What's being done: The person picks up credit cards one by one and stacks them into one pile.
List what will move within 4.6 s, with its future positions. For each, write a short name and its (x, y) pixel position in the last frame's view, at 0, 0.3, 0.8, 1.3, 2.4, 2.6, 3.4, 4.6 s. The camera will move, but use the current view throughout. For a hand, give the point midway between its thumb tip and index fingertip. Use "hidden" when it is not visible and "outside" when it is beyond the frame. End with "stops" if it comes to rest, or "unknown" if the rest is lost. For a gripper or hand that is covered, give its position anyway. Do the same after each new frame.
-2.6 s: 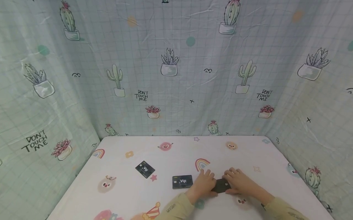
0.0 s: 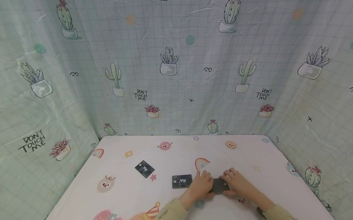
plain black chip card: (219, 186) (217, 185) (213, 185) (206, 185) (193, 186) (191, 185) (188, 181) (183, 182)
left hand: (212, 187) (210, 187) (206, 188) (200, 188) (185, 187) (183, 186) (180, 182) (175, 184)
right hand: (220, 186) (218, 186) (215, 186) (208, 186) (196, 186) (194, 184) (193, 181) (189, 182)

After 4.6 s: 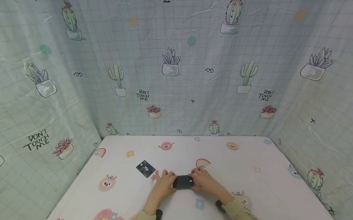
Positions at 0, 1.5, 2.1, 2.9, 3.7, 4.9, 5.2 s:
left hand: (176, 184) (174, 184) (175, 184) (175, 184) (167, 179) (141, 171) (139, 168)
right hand: (189, 183) (188, 182) (189, 183) (189, 183) (182, 182) (163, 177) (159, 176)

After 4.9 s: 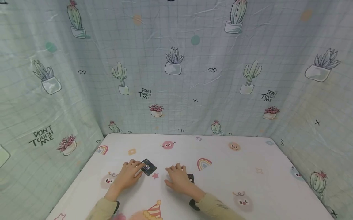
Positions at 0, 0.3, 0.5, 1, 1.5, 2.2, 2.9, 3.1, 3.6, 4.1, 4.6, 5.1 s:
right hand: (164, 176) (160, 174) (157, 174) (152, 173) (149, 172) (150, 172) (153, 173) (153, 173) (153, 172) (152, 173) (152, 174) (155, 172)

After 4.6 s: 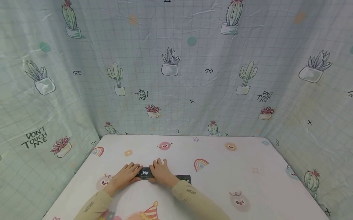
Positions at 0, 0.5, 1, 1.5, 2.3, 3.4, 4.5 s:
black VIP card: (145, 174) (148, 172) (153, 173) (158, 175) (168, 177) (177, 178) (181, 179)
left hand: (140, 173) (143, 173) (149, 175) (152, 177) (161, 178) (169, 180) (173, 182)
right hand: (149, 175) (151, 173) (157, 174) (162, 175) (171, 177) (181, 178) (186, 180)

